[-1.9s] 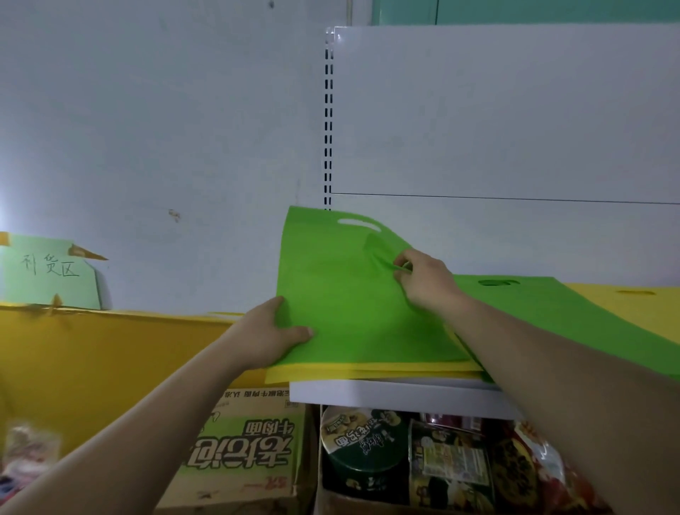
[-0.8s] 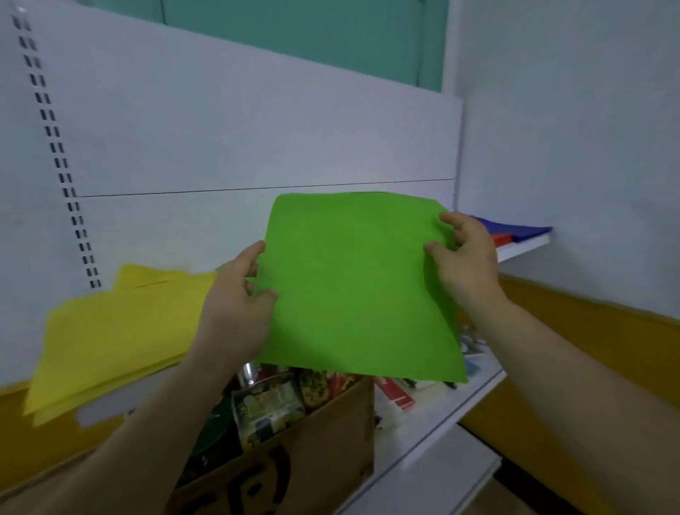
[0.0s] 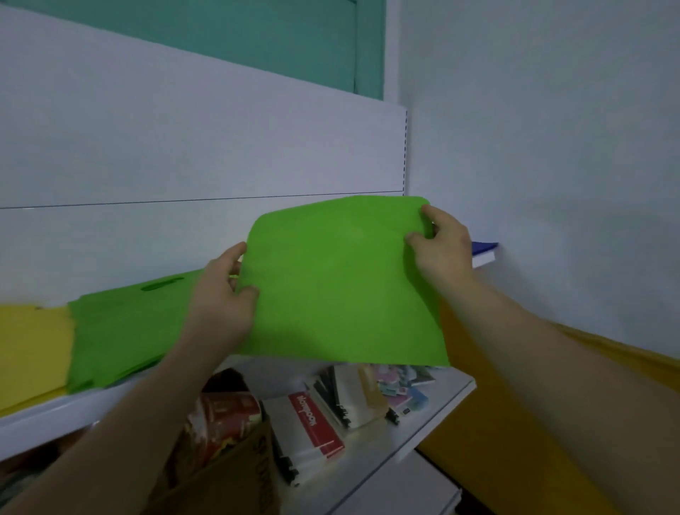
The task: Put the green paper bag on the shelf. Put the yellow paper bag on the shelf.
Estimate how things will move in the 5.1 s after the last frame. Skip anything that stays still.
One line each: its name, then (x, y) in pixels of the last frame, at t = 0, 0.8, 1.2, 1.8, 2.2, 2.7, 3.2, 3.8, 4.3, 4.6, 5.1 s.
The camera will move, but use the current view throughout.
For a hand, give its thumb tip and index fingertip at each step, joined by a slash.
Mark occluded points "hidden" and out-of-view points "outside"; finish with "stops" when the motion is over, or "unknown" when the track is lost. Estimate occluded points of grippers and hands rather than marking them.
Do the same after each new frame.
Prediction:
green bag with cut-out handle: (340, 278) (185, 307) (191, 308) (186, 306) (175, 311) stops
yellow bag with cut-out handle: (30, 353) (30, 353) (30, 353) (30, 353) (30, 353) (30, 353) outside outside outside outside (224, 265)
left hand: (248, 287)/(247, 243) (91, 326)/(78, 299) (178, 331)/(123, 327) (154, 355)/(128, 331) (124, 344)/(89, 320) outside outside outside outside outside (6, 325)/outside
right hand: (409, 234)/(424, 205) (229, 267)/(226, 259) (218, 287)/(220, 274) (211, 300)/(222, 296) (159, 293)/(167, 281) (10, 330)/(50, 303) outside/(46, 324) outside outside (31, 246)/(92, 189) (289, 226)/(313, 177)

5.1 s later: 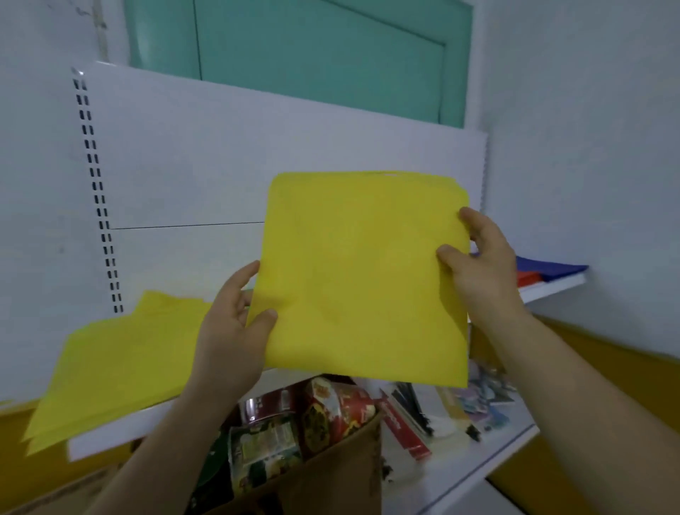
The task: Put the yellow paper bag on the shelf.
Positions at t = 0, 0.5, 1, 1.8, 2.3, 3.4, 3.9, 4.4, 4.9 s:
yellow bag with cut-out handle: (363, 274) (499, 288) (455, 260) (393, 296) (395, 296) (372, 284) stops
yellow bag with cut-out handle: (122, 361) (122, 361) (122, 361) (122, 361) (122, 361) (122, 361) (122, 361) (187, 346) (176, 338)
left hand: (271, 305)/(261, 260) (432, 306)/(427, 270) (414, 269)/(409, 241) (419, 300)/(390, 291) (436, 311)/(405, 297) (309, 342)/(269, 319) (179, 381)/(137, 353) (138, 354)/(94, 342) (125, 365)/(78, 342)
right hand: (444, 244)/(461, 207) (576, 259)/(591, 223) (513, 240)/(523, 216) (421, 278)/(412, 268) (423, 284)/(417, 281) (303, 294)/(295, 278) (212, 318)/(221, 302) (195, 326)/(214, 316) (195, 300)/(196, 291)

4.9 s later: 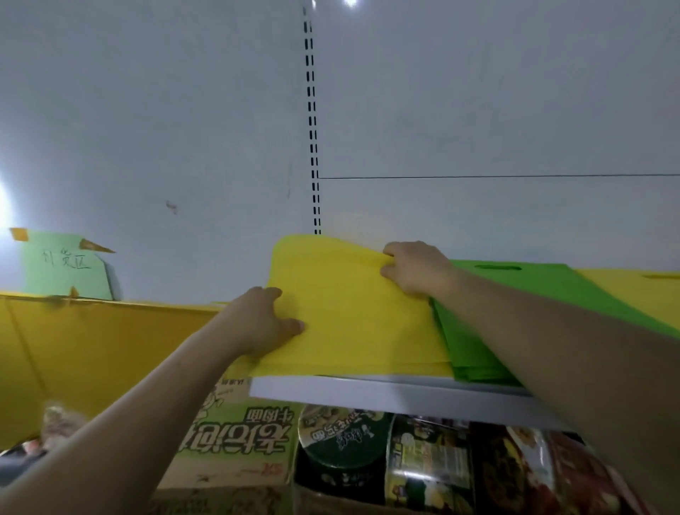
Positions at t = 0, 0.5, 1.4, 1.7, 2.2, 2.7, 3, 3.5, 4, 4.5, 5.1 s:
yellow bag with cut-out handle: (351, 308) (320, 268) (484, 322) outside outside outside outside outside outside outside (639, 300)
left hand: (307, 317)/(279, 282) (238, 295)/(223, 251) (339, 324)/(343, 261) (631, 400)/(638, 309) outside outside outside outside outside outside (642, 372)/(565, 320)
right hand: (381, 264)/(384, 253) (387, 220)/(395, 204) (677, 270)/outside outside unknown

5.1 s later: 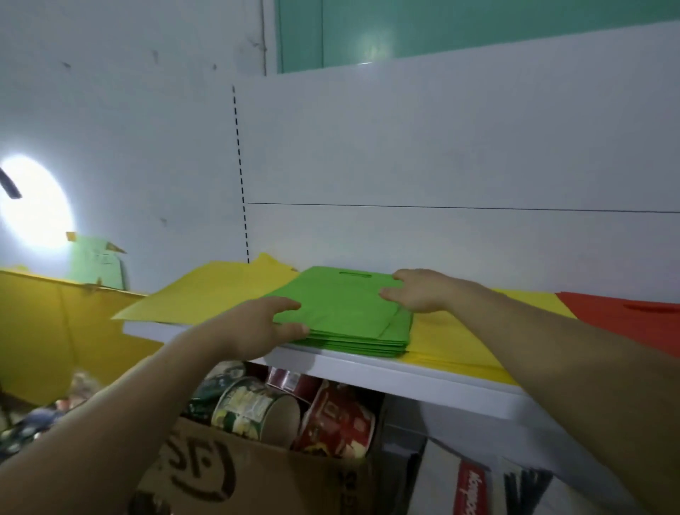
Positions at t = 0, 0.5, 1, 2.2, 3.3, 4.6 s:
yellow bag with cut-out handle: (207, 292) (207, 292) (207, 292) (229, 284) (217, 255) (569, 343)
left hand: (309, 326)/(303, 297) (150, 323)/(159, 299) (174, 290)/(176, 277) (171, 275)/(168, 249) (139, 246)/(142, 218) (427, 298)/(437, 251)
right hand: (376, 289)/(395, 271) (236, 291)/(265, 275) (257, 276)/(285, 265) (266, 249)/(280, 238) (254, 222)/(281, 197) outside

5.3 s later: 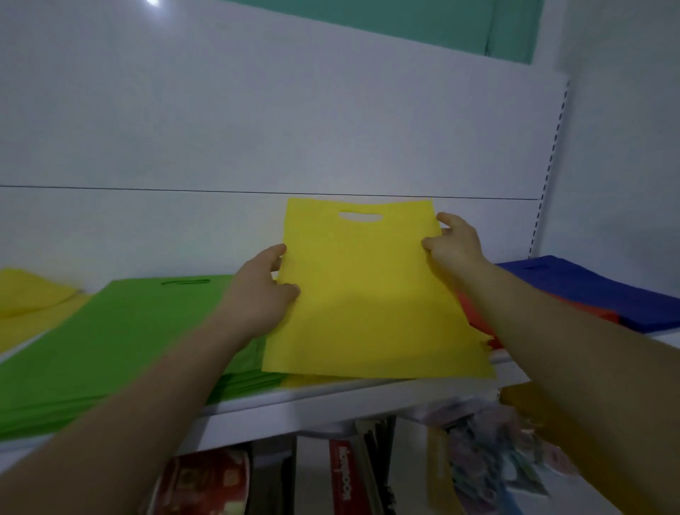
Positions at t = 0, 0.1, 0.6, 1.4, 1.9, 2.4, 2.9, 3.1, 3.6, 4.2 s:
yellow bag with cut-out handle: (367, 289) (362, 291) (345, 319) (345, 316) (333, 295) stops
yellow bag with cut-out handle: (32, 303) (32, 303) (32, 303) (32, 303) (32, 303) (32, 303) (32, 303) (32, 303) outside outside
left hand: (296, 281)/(282, 239) (302, 287)/(287, 246) (336, 325)/(314, 298) (356, 366)/(336, 324) (325, 344)/(299, 308) (38, 398)/(31, 338) outside outside outside outside
right hand: (427, 240)/(438, 214) (422, 242)/(429, 216) (386, 288)/(387, 273) (375, 303)/(380, 290) (341, 289)/(345, 271) (175, 303)/(204, 273) outside/(36, 289) outside/(18, 279) outside/(19, 287) outside

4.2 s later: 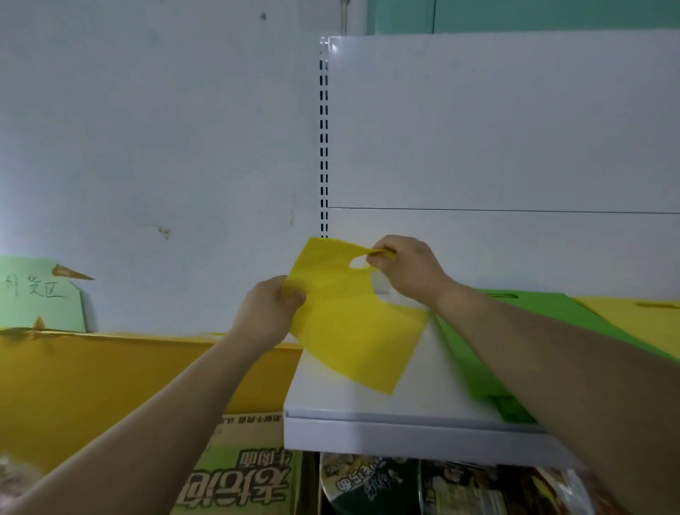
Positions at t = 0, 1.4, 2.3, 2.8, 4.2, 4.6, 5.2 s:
yellow bag with cut-out handle: (348, 313) (361, 257) outside outside outside outside outside
left hand: (303, 289)/(309, 293) (276, 261)/(283, 236) outside outside outside outside outside
right hand: (368, 255)/(371, 261) (449, 229)/(459, 206) outside outside outside outside outside

